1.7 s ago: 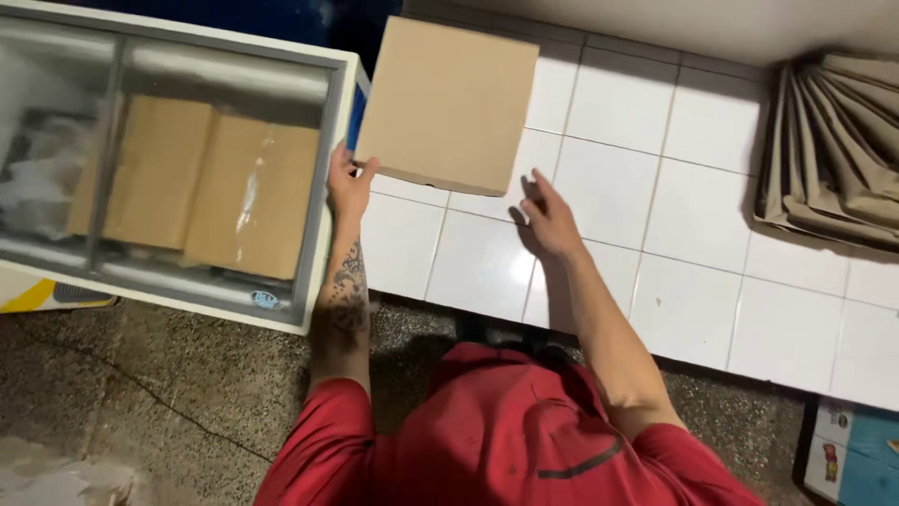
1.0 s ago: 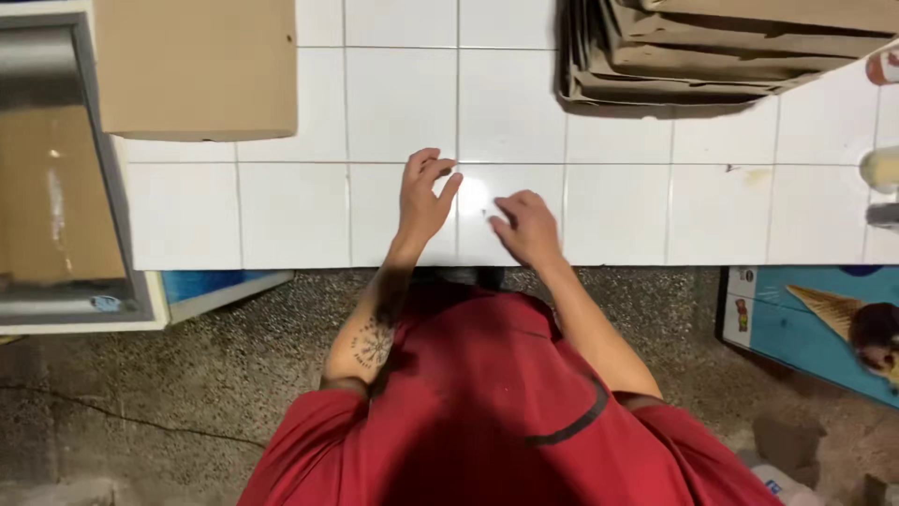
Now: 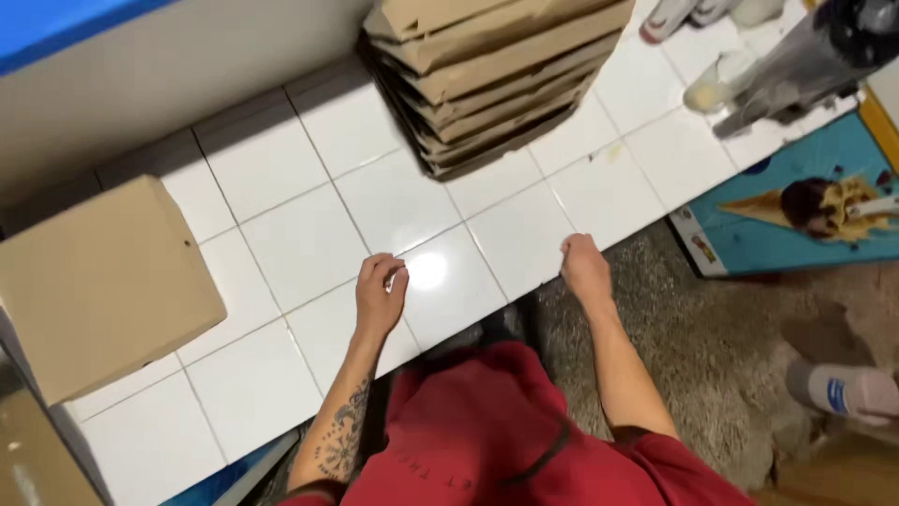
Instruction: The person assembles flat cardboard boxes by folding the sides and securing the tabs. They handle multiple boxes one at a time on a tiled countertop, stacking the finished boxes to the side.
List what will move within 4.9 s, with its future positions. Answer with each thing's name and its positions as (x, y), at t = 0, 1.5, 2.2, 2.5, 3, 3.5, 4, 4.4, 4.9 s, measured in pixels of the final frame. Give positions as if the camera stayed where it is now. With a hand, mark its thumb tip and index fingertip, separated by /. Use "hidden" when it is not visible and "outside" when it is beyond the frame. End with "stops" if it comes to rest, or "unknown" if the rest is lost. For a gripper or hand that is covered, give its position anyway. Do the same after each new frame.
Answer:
brown cardboard box tray: hidden outside (497, 126) (291, 288) (280, 219) (285, 175) (286, 173) (271, 188) (296, 264)
brown cardboard box tray: hidden outside hidden outside (215, 322) (228, 246) stops
left hand: (404, 269)/(403, 263) (436, 33)/outside (421, 304)/(406, 317) (243, 448)/(229, 473) (257, 324)/(253, 322) (268, 276)/(259, 267) (263, 266)/(252, 258) (235, 305)/(236, 306) (258, 358)/(255, 347)
right hand: (565, 264)/(564, 251) outside (651, 181)/(687, 158) (469, 298)/(481, 287) (388, 244)/(389, 239) (388, 189)/(389, 176) (388, 166)/(391, 168) (400, 218)/(398, 191) (411, 290)/(408, 260)

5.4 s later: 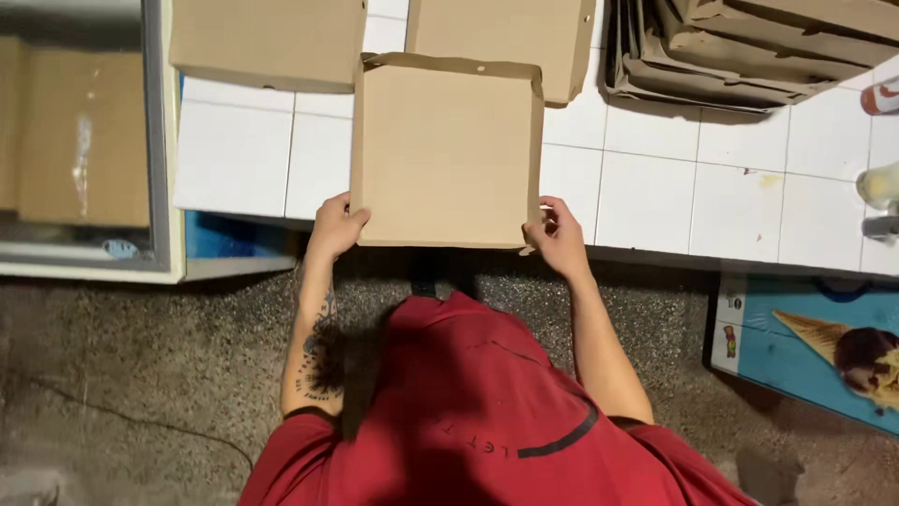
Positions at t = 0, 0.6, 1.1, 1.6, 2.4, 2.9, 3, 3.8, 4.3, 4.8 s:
brown cardboard box tray: (447, 152) (449, 173) (450, 164) (445, 160) (452, 167) (455, 160) (455, 159) (462, 168) (463, 166) (471, 164)
left hand: (365, 209)/(363, 200) (359, 229)/(351, 212) (389, 220)/(391, 208) (353, 210)/(351, 206) (361, 241)/(379, 210) (506, 240)/(508, 237) (510, 240)/(513, 237) (510, 248)/(511, 242) (509, 249)/(518, 241) (387, 236)/(406, 222)
right hand: (529, 227)/(536, 205) (522, 247)/(533, 226) (511, 252)/(514, 234) (533, 244)/(533, 224) (545, 240)/(538, 227) (530, 251)/(533, 243) (533, 247)/(534, 244) (536, 245)/(536, 244) (545, 246)/(543, 242) (539, 241)/(541, 238)

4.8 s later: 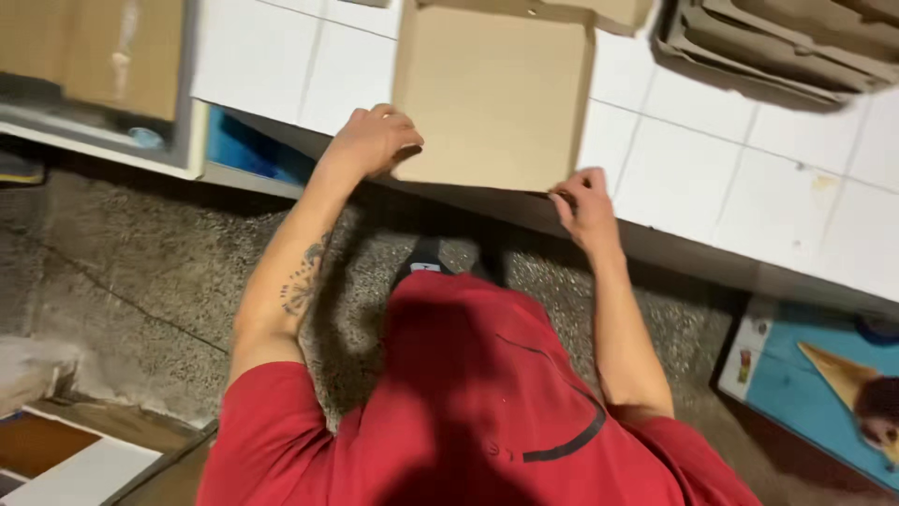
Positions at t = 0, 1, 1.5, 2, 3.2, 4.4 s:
brown cardboard box tray: (493, 96) (515, 135) (487, 123) (497, 159) (501, 92) (499, 90)
left hand: (393, 158)/(415, 147) (449, 213)/(455, 202) (452, 219)/(451, 210) (503, 264)/(497, 258) (529, 189)/(525, 186) (535, 193)/(544, 187)
right hand: (549, 194)/(552, 191) (461, 239)/(467, 238) (478, 249)/(479, 243) (537, 277)/(538, 272) (555, 192)/(554, 189) (554, 199)/(567, 182)

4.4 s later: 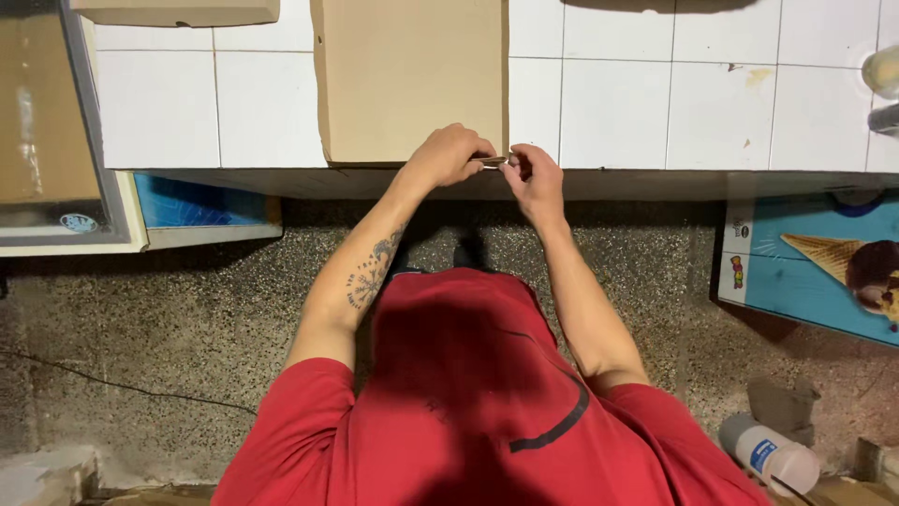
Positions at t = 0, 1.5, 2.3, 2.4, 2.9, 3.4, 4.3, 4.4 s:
brown cardboard box tray: (413, 76) (406, 80) (367, 103) (365, 91) (364, 82) (366, 84) (366, 83) (373, 85)
left hand: (481, 169)/(489, 161) (321, 182)/(338, 172) (438, 202)/(435, 203) (451, 185)/(448, 174) (444, 168)/(443, 155) (446, 170)/(455, 159) (429, 177)/(435, 161) (405, 173)/(411, 160)
right hand: (502, 169)/(509, 149) (498, 170)/(496, 168) (489, 188)/(473, 161) (479, 193)/(462, 172) (479, 158)/(474, 154) (475, 158)/(470, 158) (466, 161)/(473, 157) (471, 159)/(477, 156)

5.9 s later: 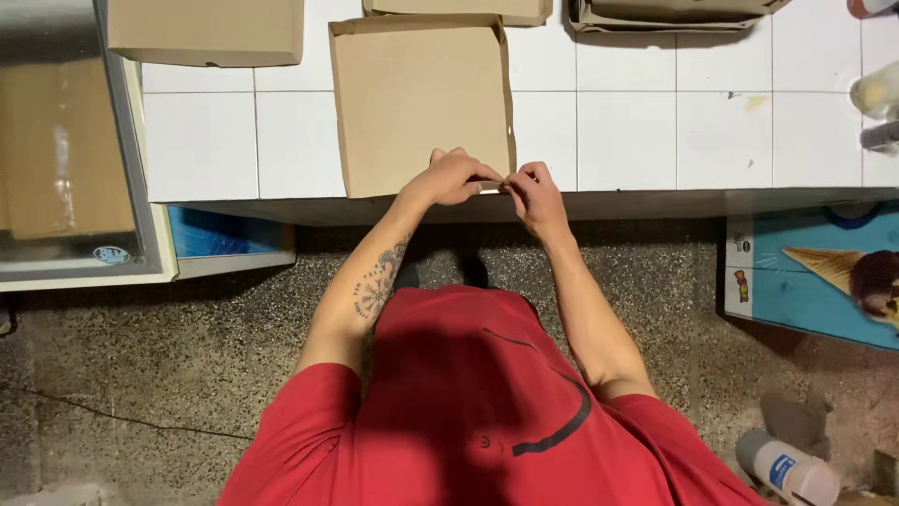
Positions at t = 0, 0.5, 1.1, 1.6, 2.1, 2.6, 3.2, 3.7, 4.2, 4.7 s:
brown cardboard box tray: (423, 104) (420, 105) (418, 129) (412, 131) (409, 132) (434, 140) (461, 139) (452, 137) (401, 148) (387, 134)
left hand: (481, 189)/(496, 181) (475, 195)/(493, 186) (354, 235)/(364, 210) (358, 240)/(354, 200) (354, 222)/(346, 200) (364, 226)/(353, 197) (383, 216)/(373, 203) (385, 234)/(365, 213) (346, 241)/(337, 221) (322, 227)/(317, 198)
right hand: (507, 185)/(507, 182) (504, 198)/(506, 176) (510, 202)/(513, 198) (510, 215)/(507, 204) (507, 201)/(510, 201) (530, 198)/(538, 178) (536, 200)/(542, 168) (534, 201)/(536, 164) (495, 190)/(499, 165) (487, 200)/(490, 174)

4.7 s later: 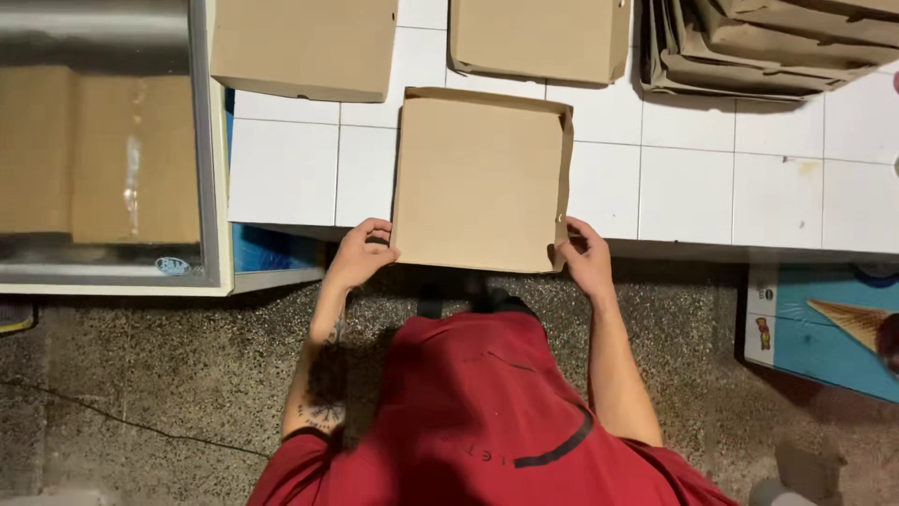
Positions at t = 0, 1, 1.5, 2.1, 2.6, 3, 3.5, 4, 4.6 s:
brown cardboard box tray: (482, 180) (501, 84) (566, 8) (564, 15) (598, 59) (633, 104) stops
brown cardboard box tray: (539, 34) (592, 36) (528, 183) (525, 172) (493, 158) (490, 156) (504, 170) (499, 166) (509, 177)
left hand: (397, 258)/(391, 229) (395, 215)/(378, 183) (428, 92)/(420, 67) (465, 44)/(456, 35) (537, 259)/(545, 231) (536, 237)/(537, 233) (521, 263)/(524, 257) (517, 270)/(522, 253) (509, 281)/(512, 279)
right hand: (557, 244)/(561, 219) (610, 110)/(609, 119) (599, 256)/(601, 253) (587, 260)/(590, 256) (569, 252)/(574, 236) (563, 243)/(563, 225) (566, 254)/(563, 249) (558, 258)/(551, 248) (590, 237)/(584, 221)

